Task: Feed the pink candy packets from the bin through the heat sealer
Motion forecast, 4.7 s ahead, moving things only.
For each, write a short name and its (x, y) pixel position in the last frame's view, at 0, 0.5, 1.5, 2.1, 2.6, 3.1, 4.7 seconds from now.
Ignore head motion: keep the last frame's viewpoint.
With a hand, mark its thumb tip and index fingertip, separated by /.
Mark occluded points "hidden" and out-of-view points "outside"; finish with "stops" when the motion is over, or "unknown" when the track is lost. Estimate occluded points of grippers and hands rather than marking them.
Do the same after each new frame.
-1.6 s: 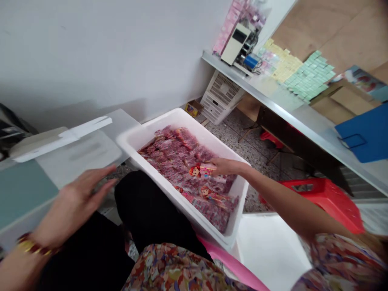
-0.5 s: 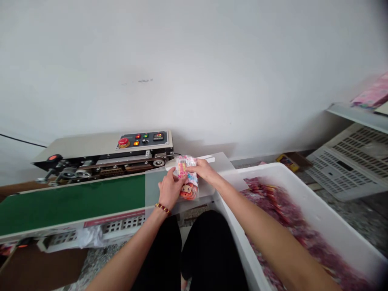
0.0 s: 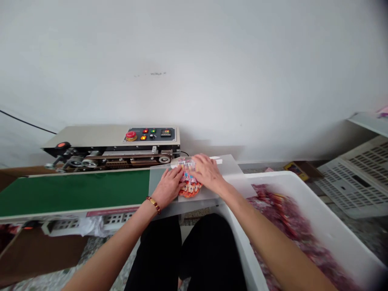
bunch of pink candy packets: (189, 178) (189, 181) (186, 181) (183, 179) (191, 179) (191, 181) (180, 183)
pink candy packet: hidden (173, 182) (82, 185) (82, 185) hidden hidden hidden
pink candy packet: hidden hidden (172, 183) (111, 184) (111, 184) hidden hidden
pink candy packet: hidden hidden hidden hidden (168, 181) (169, 182) (15, 185)
left hand: (183, 183)/(186, 171) (173, 184)/(177, 172) (176, 181)/(180, 173) (176, 181)/(180, 172) (167, 180)/(173, 171) (175, 185)/(179, 171) (180, 186)/(184, 174)
right hand: (192, 171)/(191, 159) (186, 177)/(183, 171) (185, 177)/(182, 171) (180, 177)/(177, 170) (191, 179)/(186, 174) (191, 179)/(186, 172) (185, 163)/(181, 164)

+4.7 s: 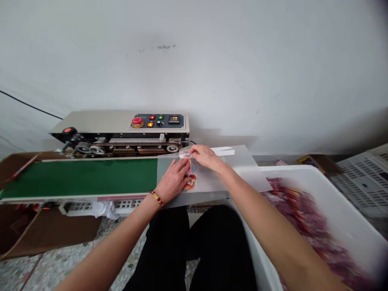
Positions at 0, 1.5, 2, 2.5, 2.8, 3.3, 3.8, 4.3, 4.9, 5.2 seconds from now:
bunch of pink candy packets: hidden outside outside outside (287, 254) (223, 180) (209, 171) (205, 173) (197, 171) (204, 173)
pink candy packet: hidden hidden hidden hidden hidden hidden hidden (188, 172) (140, 169) (108, 171)
right hand: (195, 153)/(190, 154) outside outside outside (306, 275)/(283, 236) (240, 179)/(227, 166) (204, 162)/(210, 156) (198, 166)/(194, 162) (188, 167)/(184, 160) (198, 167)/(193, 162)

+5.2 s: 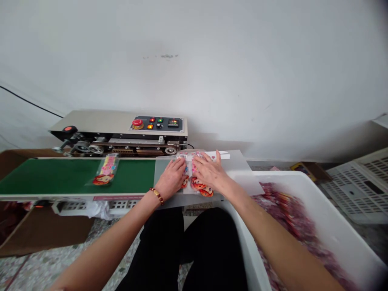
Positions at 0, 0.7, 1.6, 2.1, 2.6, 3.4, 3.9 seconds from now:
bunch of pink candy packets: (200, 175) (197, 175) (196, 177) (190, 175) (202, 173) (197, 172) (188, 173)
pink candy packet: (182, 174) (114, 171) (114, 171) hidden hidden hidden hidden
pink candy packet: hidden (183, 173) (99, 171) (99, 171) hidden hidden hidden
pink candy packet: hidden hidden (181, 173) (153, 171) (96, 171) hidden hidden
pink candy packet: hidden hidden hidden hidden (180, 173) (93, 173) (93, 173)
pink candy packet: hidden hidden hidden hidden hidden (177, 173) (125, 172)
left hand: (185, 174)/(188, 165) (186, 175)/(189, 163) (187, 175)/(190, 165) (158, 171)/(161, 163) (180, 174)/(183, 162) (179, 174)/(183, 162) (183, 173)/(187, 165)
right hand: (194, 169)/(189, 165) (193, 168)/(189, 161) (193, 169)/(189, 165) (183, 169)/(181, 165) (201, 171)/(196, 164) (199, 171)/(194, 161) (191, 170)/(185, 163)

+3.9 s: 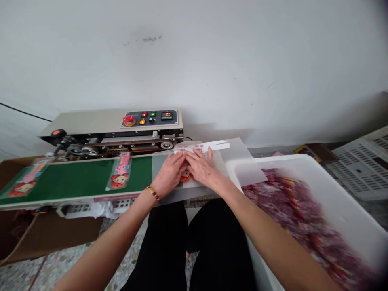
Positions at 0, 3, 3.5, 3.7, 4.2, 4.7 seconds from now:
bunch of pink candy packets: hidden (285, 290) (298, 238) (244, 200) (200, 168) (200, 167)
right hand: (189, 163)/(183, 156) outside (304, 245)/(305, 235) (256, 192)/(249, 185) (200, 158)/(203, 156) (200, 161)/(195, 154)

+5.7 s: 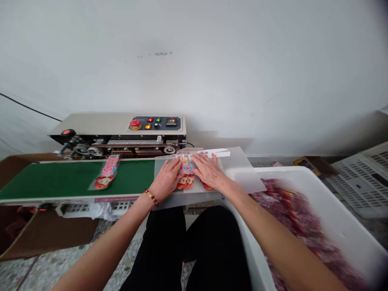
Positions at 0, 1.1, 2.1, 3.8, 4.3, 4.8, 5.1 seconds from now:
bunch of pink candy packets: (192, 173) (206, 173) (190, 173) hidden hidden hidden hidden
bunch of pink candy packets: hidden hidden hidden outside outside outside (277, 246)
pink candy packet: (181, 174) (100, 173) hidden hidden hidden hidden hidden
pink candy packet: hidden (174, 173) (65, 171) hidden hidden hidden hidden
left hand: (183, 173)/(185, 163) (173, 174)/(177, 164) (155, 174)/(158, 162) unknown
right hand: (193, 167)/(189, 159) (199, 167)/(196, 160) (188, 168)/(183, 160) outside outside outside (304, 275)/(291, 243)

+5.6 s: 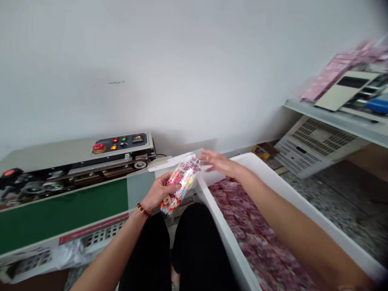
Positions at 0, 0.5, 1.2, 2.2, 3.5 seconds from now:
bunch of pink candy packets: (181, 184) (173, 174) (169, 179) (168, 180) (163, 181)
pink candy packet: hidden hidden (155, 181) (48, 211) hidden
pink candy packet: hidden hidden hidden (154, 184) (111, 192)
left hand: (183, 187)/(180, 178) (166, 171)/(158, 168) (158, 180)/(160, 173) (157, 183)/(158, 172) (137, 184)/(141, 176)

